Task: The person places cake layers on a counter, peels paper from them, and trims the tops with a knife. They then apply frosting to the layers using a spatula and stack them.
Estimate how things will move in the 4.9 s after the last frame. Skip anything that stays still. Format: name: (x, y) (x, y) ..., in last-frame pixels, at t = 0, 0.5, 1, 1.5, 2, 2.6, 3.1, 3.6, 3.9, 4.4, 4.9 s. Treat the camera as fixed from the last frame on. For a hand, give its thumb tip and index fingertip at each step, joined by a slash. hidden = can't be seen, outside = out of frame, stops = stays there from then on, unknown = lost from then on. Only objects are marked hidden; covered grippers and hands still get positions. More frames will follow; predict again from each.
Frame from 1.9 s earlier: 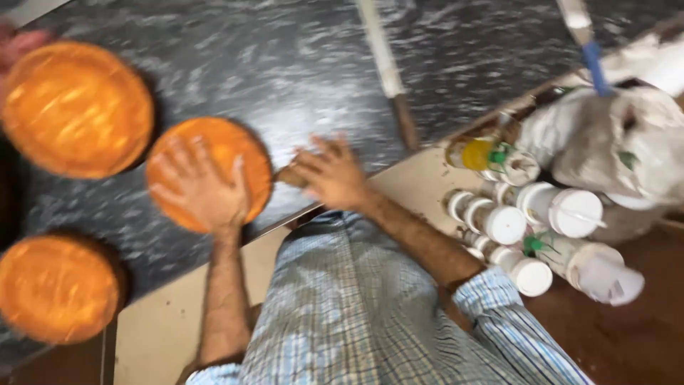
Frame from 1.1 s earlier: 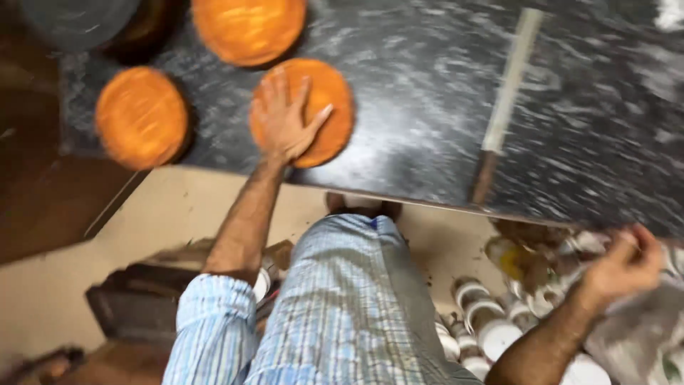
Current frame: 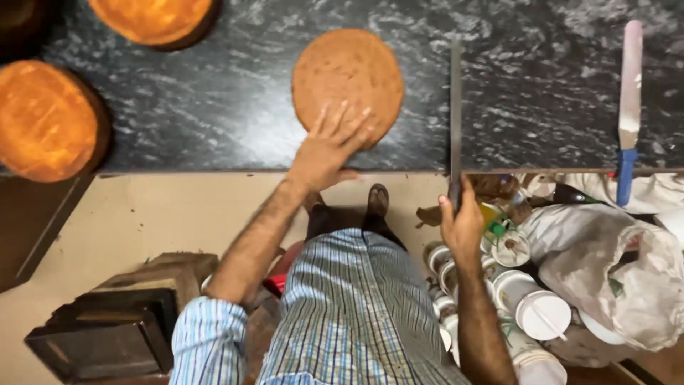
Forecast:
round sponge cake: (347, 88) (349, 94) (346, 97) (347, 98) (347, 96) (361, 91) (370, 101) (369, 104) (368, 103) (367, 108) (362, 106)
long knife with wooden handle: (455, 126) (430, 118) (387, 106) (385, 110) (368, 134) (409, 119) (488, 134) (487, 116) (465, 116) (447, 146) (418, 143)
left hand: (354, 173)/(370, 121) (366, 104)/(351, 69) (327, 93)/(308, 76) (327, 94)/(310, 77) (326, 95)/(310, 79) (327, 87)/(285, 61) (391, 164)/(413, 107) (406, 110)/(388, 67) (426, 122)/(426, 83) (348, 61)/(315, 27) (408, 121)/(401, 84)
right hand: (443, 200)/(465, 181) (422, 185)/(421, 174) (398, 162)/(391, 148) (398, 167)/(389, 165) (386, 181)/(380, 192) (416, 175)/(403, 180) (471, 185)/(463, 176) (463, 193)/(467, 178) (443, 201)/(452, 178) (427, 213)/(429, 197) (408, 183)/(392, 190)

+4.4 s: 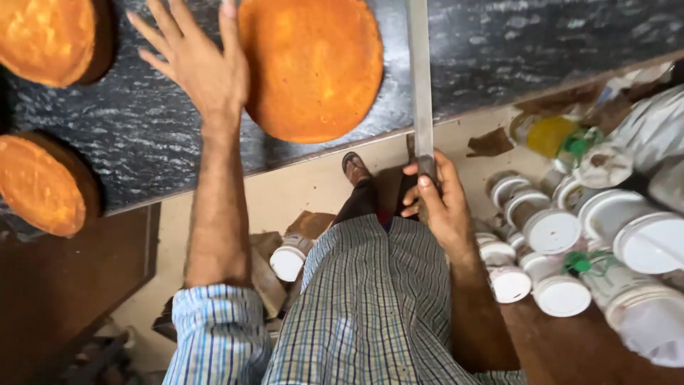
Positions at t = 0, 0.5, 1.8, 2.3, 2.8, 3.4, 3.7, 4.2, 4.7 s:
round sponge cake: (310, 64) (300, 65) (302, 69) (309, 68) (303, 77) (308, 62) (305, 64) (304, 71) (301, 59)
long knife with wooden handle: (421, 86) (382, 89) (328, 155) (315, 146) (309, 181) (426, 241) (466, 75) outside outside
left hand: (253, 13)/outside (362, 66)/(339, 14) (362, 67)/(341, 10) (361, 64)/(340, 21) (356, 70)/(331, 18) (367, 68)/outside (363, 64)/outside (347, 20)/outside (339, 19)/outside
right hand: (422, 177)/(424, 153) (389, 145)/(373, 157) (330, 174)/(328, 187) (317, 165)/(315, 182) (319, 197)/(317, 210) (483, 291)/(476, 285) (463, 118)/(481, 90) outside outside

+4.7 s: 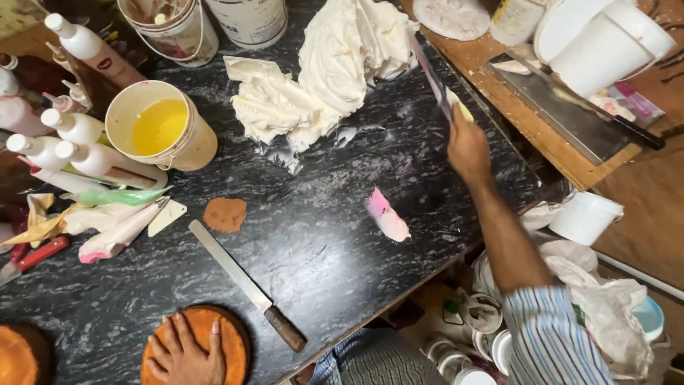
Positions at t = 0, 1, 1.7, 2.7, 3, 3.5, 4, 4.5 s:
thin cake layer with orange crust: hidden hidden hidden hidden hidden (194, 355) outside outside
spatula with blue handle: (436, 86) (440, 226) (466, 223) (403, 265) (388, 291) (410, 289) (254, 354) (213, 370)
left hand: (217, 325)/(176, 313) (218, 324)/(179, 313) (220, 325)/(181, 314) (218, 328)/(179, 317) (221, 326)/(184, 315) (184, 379)/outside outside outside
right hand: (451, 131)/(453, 110) (449, 262)/(442, 245) (469, 252)/(477, 233) (416, 297)/(413, 285) (419, 316)/(411, 312) (433, 325)/(429, 307) outside/(293, 359) outside/(241, 375)

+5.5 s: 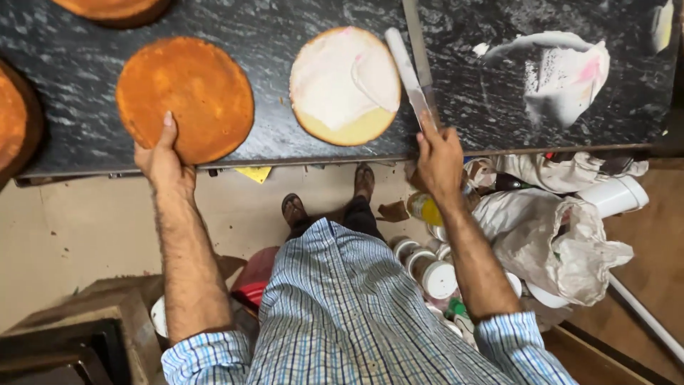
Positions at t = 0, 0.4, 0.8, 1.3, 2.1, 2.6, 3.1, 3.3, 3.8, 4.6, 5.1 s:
round sponge cake: (345, 87) (345, 87) (345, 87) (345, 87) (345, 87) (345, 87) (352, 82) (350, 82) (349, 85) (356, 76) (358, 81)
thin cake layer with orange crust: (185, 101) (183, 101) (185, 98) (188, 100) (190, 96) (370, 81) hidden hidden hidden hidden hidden
spatula with blue handle: (415, 94) (404, 115) (373, 128) (342, 115) (493, 94) (509, 90) stops
left hand: (170, 116)/(150, 105) (171, 117)/(149, 107) (169, 116)/(151, 105) (169, 119)/(148, 108) (188, 127)/(139, 99) (347, 117)/(322, 87) (250, 102)/(235, 98) (253, 97)/(238, 95) (253, 100)/(237, 98) (415, 67)/(393, 25) (386, 74)/(378, 43)
right hand: (417, 147)/(416, 121) (424, 175)/(418, 151) (396, 177)/(386, 160) (370, 163)/(361, 136) (496, 127)/(498, 108) (403, 67)/(406, 42) (341, 82)/(350, 35) (331, 92)/(339, 47) (339, 43)/(319, 41) (407, 164)/(390, 147) (418, 55)/(425, 24)

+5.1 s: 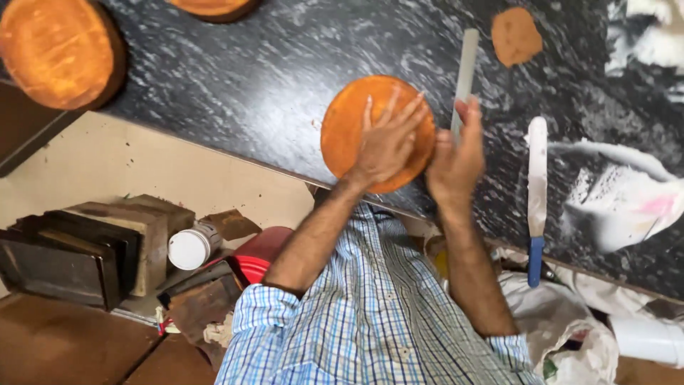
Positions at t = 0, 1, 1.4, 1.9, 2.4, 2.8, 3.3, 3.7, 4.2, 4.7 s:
round sponge cake: (377, 134) (377, 134) (369, 137) (374, 136) (307, 28) outside stops
round sponge cake: (212, 6) (212, 6) (212, 6) outside outside outside (369, 82) (358, 89) (364, 91) (366, 92)
long knife with wooden handle: (463, 96) (463, 96) (463, 96) (463, 96) (463, 96) (456, 120) (440, 144) (405, 128) (390, 147) (373, 147)
left hand: (405, 137)/(410, 106) (354, 140)/(321, 108) (334, 129)/(317, 104) outside outside (216, 81)/(194, 17) (350, 85)/(338, 46) (378, 93)/(379, 59) (380, 92)/(379, 61) (351, 79)/(343, 51)
right hand: (432, 137)/(455, 109) (412, 146)/(417, 141) (385, 150)/(397, 129) (399, 161)/(429, 138) (320, 76)/(362, 75) (407, 160)/(443, 145) (424, 210)/(416, 199) (405, 169)/(385, 175) (390, 193)/(371, 200) (374, 190)/(358, 200)

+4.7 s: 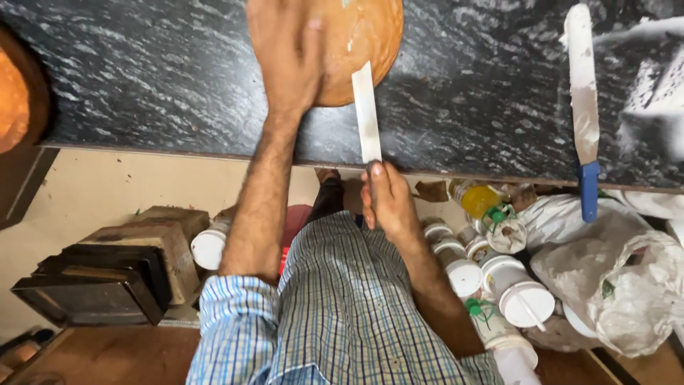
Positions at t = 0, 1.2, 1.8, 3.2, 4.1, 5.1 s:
round sponge cake: (333, 37) (327, 40) (341, 28) (314, 59) (342, 74) (328, 87)
long knife with wooden handle: (364, 107) (341, 115) (444, 114) (457, 112) (462, 119) (390, 139)
left hand: (315, 27)/outside (276, 44)/(259, 13) (315, 15)/outside (351, 61)/outside (363, 111)/(305, 61) (377, 99)/(350, 43)
right hand: (378, 159)/(364, 175) (355, 165)/(343, 182) (437, 186)/(416, 194) (431, 201)/(432, 202) (431, 219)/(442, 214) (381, 185)/(361, 193)

